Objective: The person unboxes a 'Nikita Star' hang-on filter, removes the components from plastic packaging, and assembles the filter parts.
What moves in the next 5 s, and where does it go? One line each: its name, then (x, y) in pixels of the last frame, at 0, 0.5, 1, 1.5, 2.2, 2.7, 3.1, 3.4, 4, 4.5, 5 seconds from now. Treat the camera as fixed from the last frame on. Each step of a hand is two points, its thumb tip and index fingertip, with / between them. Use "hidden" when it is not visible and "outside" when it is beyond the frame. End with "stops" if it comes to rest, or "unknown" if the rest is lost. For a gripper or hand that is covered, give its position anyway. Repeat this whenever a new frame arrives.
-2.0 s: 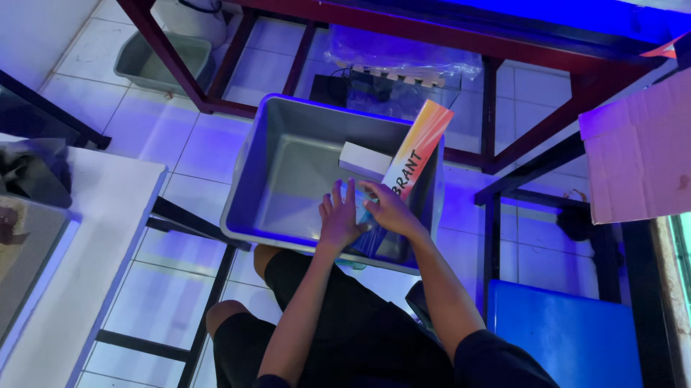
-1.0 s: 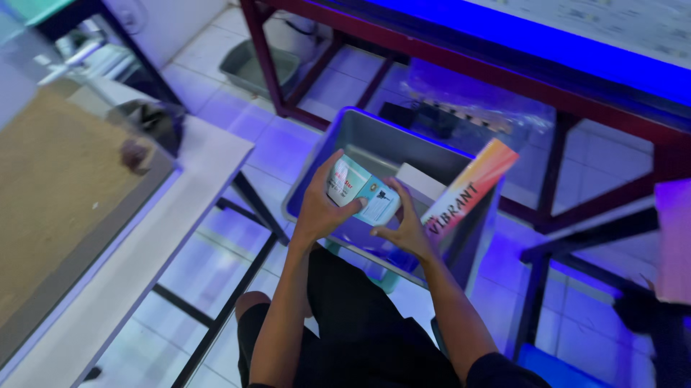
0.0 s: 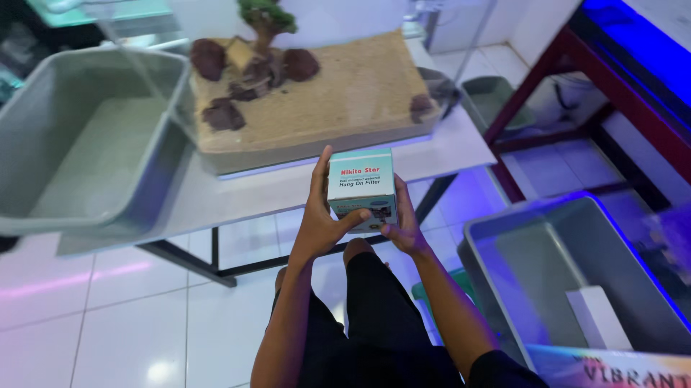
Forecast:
teal Nikita Star filter box: (362, 190) (282, 220) (301, 210) (293, 213) (305, 215) (295, 219) (319, 203) (324, 207) (317, 219) (316, 232) (318, 244)
left hand: (375, 222)/(329, 153) (252, 217)/(235, 187) (269, 215)/(255, 183) (291, 232)/(254, 202) (289, 245)/(279, 207) (303, 256)/(266, 209) (323, 247)/(310, 226) (330, 256)/(310, 232) (325, 250)/(287, 206) (328, 278)/(312, 213) (328, 290)/(321, 223)
right hand: (382, 239)/(385, 177) (311, 267)/(312, 190) (330, 244)/(323, 194) (306, 277)/(327, 214) (314, 261)/(354, 201) (313, 271)/(341, 205) (317, 248)/(335, 198) (335, 251)/(337, 199) (337, 264)/(355, 191) (343, 276)/(330, 232) (352, 293)/(322, 237)

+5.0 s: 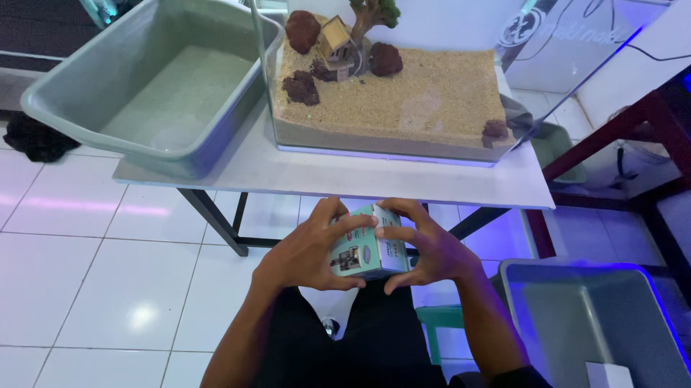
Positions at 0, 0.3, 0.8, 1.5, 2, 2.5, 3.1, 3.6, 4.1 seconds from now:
teal Nikita Star filter box: (367, 244) (364, 245) (360, 260) (354, 264) (346, 267) (350, 256) (341, 210) (356, 174) (356, 160)
left hand: (363, 292)/(376, 224) (357, 295)/(365, 222) (356, 304)/(365, 235) (351, 300)/(364, 233) (347, 293)/(369, 232) (344, 282)/(364, 221) (348, 239)/(315, 179) (362, 201)/(340, 181) (356, 175)/(343, 140)
right hand: (387, 302)/(375, 238) (380, 301)/(365, 236) (377, 306)/(359, 242) (381, 308)/(353, 249) (376, 307)/(371, 249) (395, 292)/(389, 226) (392, 229)/(396, 206) (347, 207)/(397, 154) (361, 201)/(358, 148)

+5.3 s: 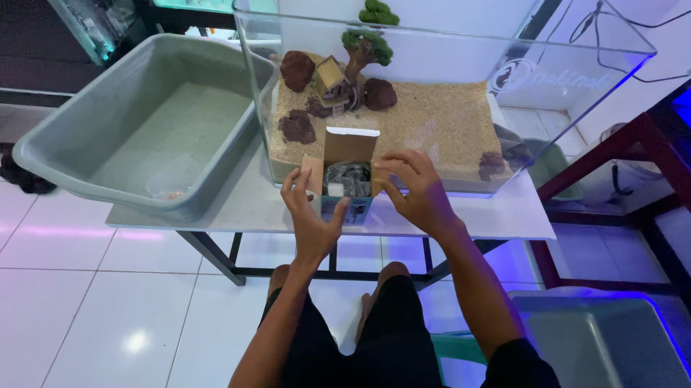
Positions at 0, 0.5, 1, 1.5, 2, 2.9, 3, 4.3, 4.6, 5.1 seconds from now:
teal Nikita Star filter box: (347, 194) (345, 188) (347, 190) (344, 193) (300, 195) stops
small clear zip bag: (351, 176) (351, 175) (356, 170) (362, 167) (370, 191) (363, 209) (362, 208) (362, 209) (364, 209) (376, 217)
filter body in clear plastic wrap: (341, 186) (341, 186) (341, 186) (341, 186) (299, 183) stops
left hand: (350, 206)/(311, 174) (365, 214)/(320, 178) (365, 212)/(319, 179) (367, 216)/(313, 184) (331, 220)/(269, 191) (332, 220)/(275, 190) (331, 220)/(274, 190) (336, 231)/(296, 219) (336, 236)/(317, 225) (382, 235)/(373, 220)
right hand: (378, 187)/(377, 172) (362, 169)/(362, 172) (371, 159)/(375, 154) (385, 157)/(384, 154) (398, 189)/(397, 190) (376, 218)/(377, 198) (373, 219)/(374, 201) (364, 220)/(368, 204) (376, 209)/(372, 203) (389, 222)/(398, 201)

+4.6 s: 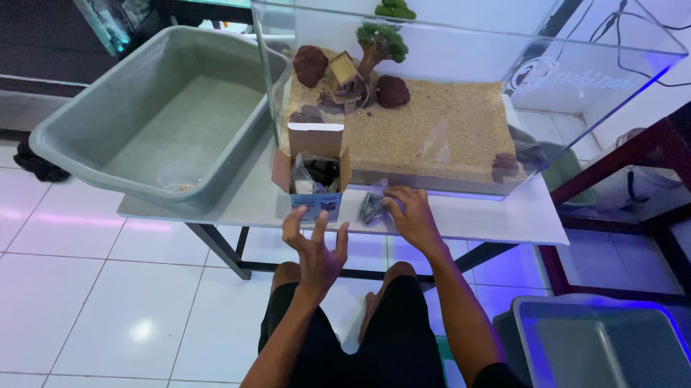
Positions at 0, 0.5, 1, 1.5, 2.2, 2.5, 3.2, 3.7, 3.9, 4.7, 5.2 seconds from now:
small clear zip bag: (375, 205) (388, 213) (392, 204) (400, 208) (400, 211) (406, 211) (396, 222) (384, 213) (392, 212) (407, 220) (402, 224)
left hand: (347, 230)/(328, 218) (393, 231)/(385, 215) (399, 213)/(398, 211) (403, 212)/(404, 210) (390, 211)/(392, 212) (417, 232)/(380, 188) (406, 237)/(393, 215) (390, 229)/(376, 213) (401, 229)/(380, 209) (416, 239)/(395, 217) (408, 238)/(398, 210)
right hand: (387, 205)/(383, 199) (401, 219)/(411, 197) (400, 224)/(408, 204) (407, 215)/(408, 204) (422, 213)/(412, 214) (432, 212)/(416, 207) (408, 235)/(414, 226) (444, 213)/(446, 208) (451, 217)/(461, 214) (433, 222)/(430, 220) (400, 238)/(407, 227)

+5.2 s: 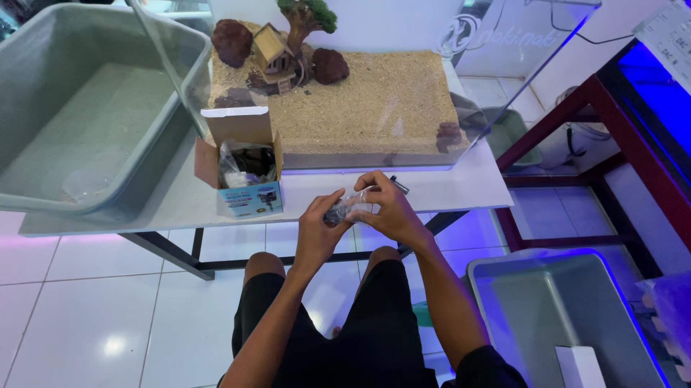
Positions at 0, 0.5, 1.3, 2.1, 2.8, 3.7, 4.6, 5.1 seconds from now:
small clear zip bag: (350, 208) (341, 204) (346, 205) (328, 188) (342, 192) (338, 203) (329, 204) (332, 197)
dark elbow intake pipe: hidden hidden hidden (323, 199) (330, 197) (332, 203) (345, 204) (381, 200)
left hand: (357, 222)/(345, 194) (330, 211)/(334, 194) (335, 212)/(337, 201) (305, 202)/(308, 201) (322, 208)/(313, 197) (322, 209)/(323, 196) (312, 204)/(312, 196) (308, 205)/(307, 197)
right hand: (348, 223)/(355, 211) (344, 210)/(340, 204) (346, 205)/(352, 199) (381, 181)/(387, 179) (376, 191)/(372, 189) (340, 220)/(345, 199) (350, 225)/(352, 207) (385, 214)/(385, 199)

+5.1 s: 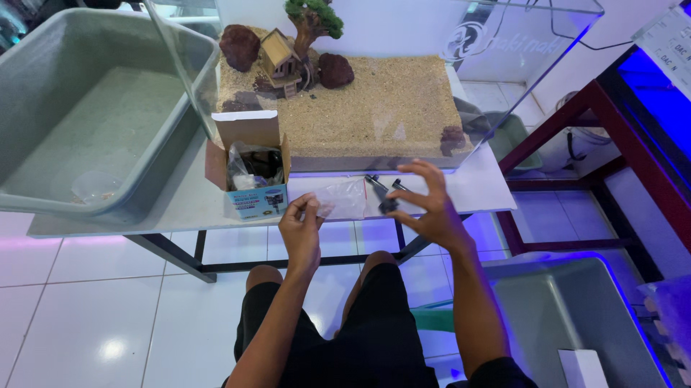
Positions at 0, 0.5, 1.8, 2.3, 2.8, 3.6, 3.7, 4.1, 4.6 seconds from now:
small clear zip bag: (339, 199) (359, 199) (365, 209) (334, 199) (309, 206) stops
dark elbow intake pipe: (388, 203) (421, 185) stops
filter body in clear plastic wrap: (255, 167) (255, 167) (255, 167) (255, 167) (255, 167) (244, 170) (245, 164) (238, 154) (256, 150)
left hand: (315, 207)/(313, 199) (337, 205)/(335, 197) (345, 213)/(339, 202) (322, 215)/(319, 207) (284, 203)/(226, 187) (298, 195)/(216, 181) (294, 195)/(216, 179) (293, 198)/(215, 185) (292, 199)/(214, 185)
right hand: (391, 217)/(392, 202) (424, 201)/(424, 186) (387, 210)/(384, 208) (352, 202)/(361, 176) (308, 184)/(312, 165) (244, 171)/(254, 171) (239, 160)/(252, 159) (254, 126)/(262, 125) (316, 106)/(300, 111)

